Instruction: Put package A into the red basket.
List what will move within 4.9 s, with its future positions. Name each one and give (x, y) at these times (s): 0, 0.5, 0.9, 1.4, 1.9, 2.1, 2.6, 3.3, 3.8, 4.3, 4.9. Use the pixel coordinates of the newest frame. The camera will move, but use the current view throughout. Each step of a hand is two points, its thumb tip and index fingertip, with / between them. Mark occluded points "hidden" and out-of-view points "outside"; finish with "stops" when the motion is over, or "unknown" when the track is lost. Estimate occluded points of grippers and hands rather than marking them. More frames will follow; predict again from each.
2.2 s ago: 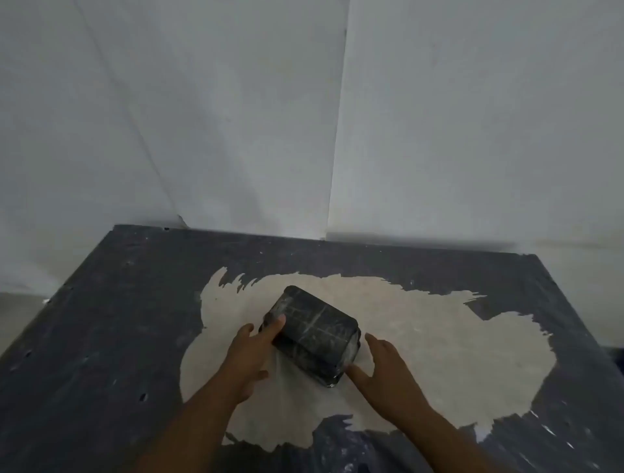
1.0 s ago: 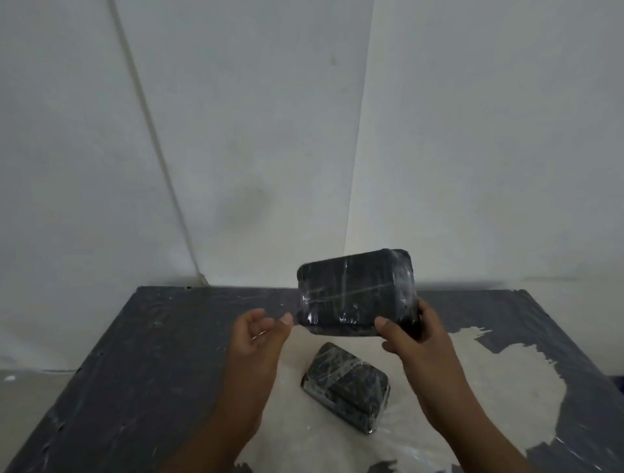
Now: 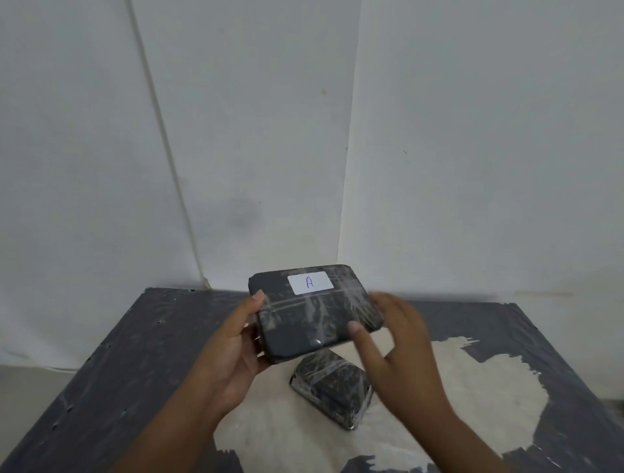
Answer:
black wrapped package labeled A: (314, 311) (318, 332) (374, 373) outside outside outside outside outside outside outside outside
left hand: (264, 299)/(284, 300) (274, 313)/(276, 302) (335, 338)/(341, 329) outside outside outside outside outside outside outside outside
right hand: (349, 321)/(361, 293) (364, 328)/(361, 313) (469, 391)/(474, 382) outside unknown

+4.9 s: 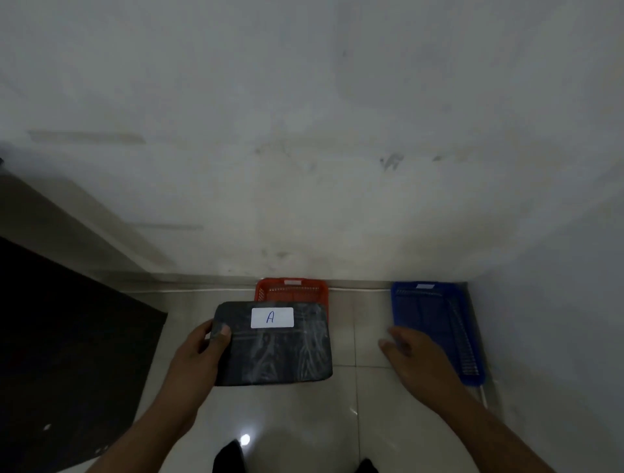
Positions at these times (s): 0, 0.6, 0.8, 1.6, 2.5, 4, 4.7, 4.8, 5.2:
black wrapped package labeled A: (273, 343) (277, 316) (280, 309) (283, 311) (291, 307) (292, 302) stops
left hand: (224, 325)/(227, 316) (256, 306)/(255, 300) (259, 302)/(259, 296) (265, 303)/(263, 298) (277, 301)/(272, 296) (283, 317)/(289, 301) (265, 330)/(265, 328) (263, 333)/(263, 328) (226, 340)/(225, 316)
right hand: (380, 341)/(386, 325) (336, 309)/(342, 299) (332, 303)/(337, 294) (319, 324)/(330, 305) (319, 329)/(324, 308) (320, 319)/(325, 300) (325, 329)/(337, 313) (327, 332)/(339, 314) (338, 344)/(364, 316)

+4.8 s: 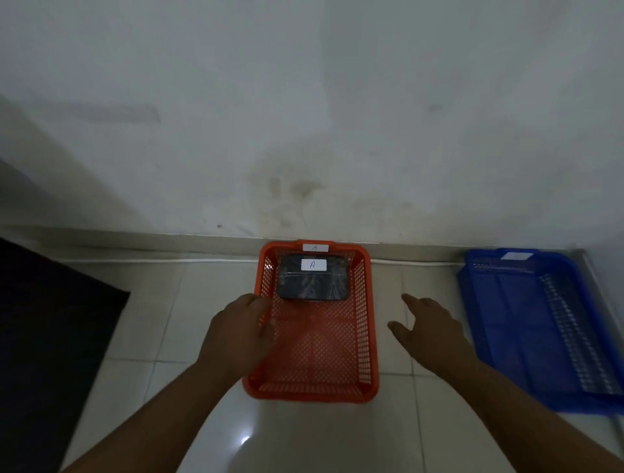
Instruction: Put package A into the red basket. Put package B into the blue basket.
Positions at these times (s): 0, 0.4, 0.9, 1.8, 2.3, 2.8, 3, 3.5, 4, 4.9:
left hand: (274, 319)/(274, 311) (100, 321)/(132, 220) unknown
right hand: (388, 320)/(405, 290) outside unknown

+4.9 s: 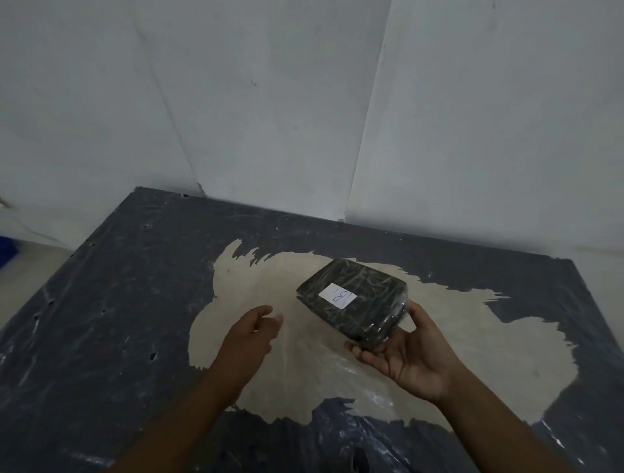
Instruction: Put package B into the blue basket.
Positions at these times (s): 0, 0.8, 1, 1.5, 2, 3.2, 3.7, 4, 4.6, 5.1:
black wrapped package labeled B: (352, 301) (321, 293) (325, 307) (316, 366) (358, 307) (394, 381) outside outside outside outside
left hand: (279, 314)/(275, 305) (288, 282)/(296, 284) (294, 273)/(300, 271) (346, 314)/(345, 301) (296, 282)/(298, 278) (343, 353)/(359, 350) outside outside unknown
right hand: (398, 298)/(353, 314) (403, 298)/(384, 317) (410, 285)/(403, 293) (365, 330)/(353, 303) (417, 308)/(407, 293) outside outside unknown

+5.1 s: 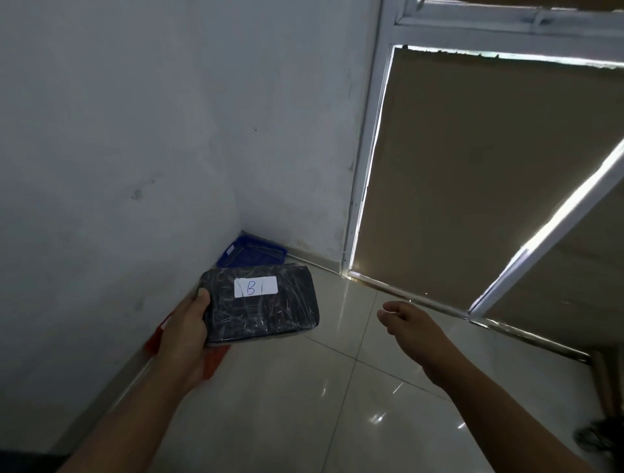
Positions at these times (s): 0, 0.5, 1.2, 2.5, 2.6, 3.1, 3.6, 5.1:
black wrapped package labeled B: (259, 302) (286, 221) (238, 193) (233, 244) (231, 246) (233, 253) (239, 251) (249, 262)
left hand: (206, 290)/(226, 287) (248, 215)/(261, 212) (211, 190)/(211, 197) (221, 248)/(221, 249) (220, 250)/(221, 251) (222, 257)/(222, 258) (229, 256)/(230, 256) (255, 267)/(248, 265)
right hand: (380, 310)/(379, 304) (371, 207)/(369, 210) (294, 169)/(295, 172) (263, 234)/(266, 236) (261, 237)/(263, 241) (263, 247)/(258, 244) (262, 243)/(265, 250) (260, 252)/(256, 244)

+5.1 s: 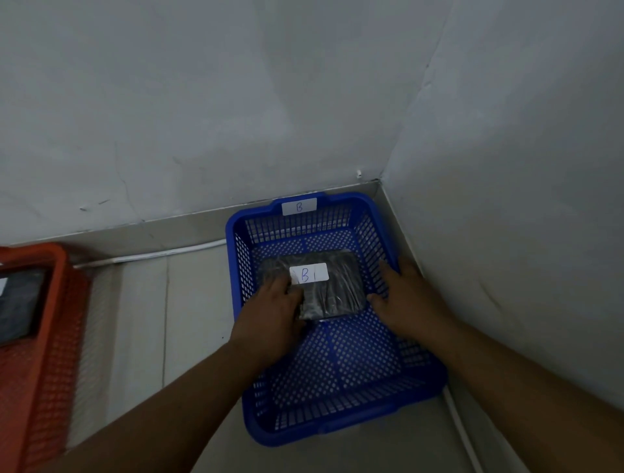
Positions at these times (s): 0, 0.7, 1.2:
black wrapped package labeled B: (312, 285) (311, 255) (310, 247)
left hand: (307, 318)/(302, 292) (305, 281)/(300, 258) (307, 270)/(302, 255)

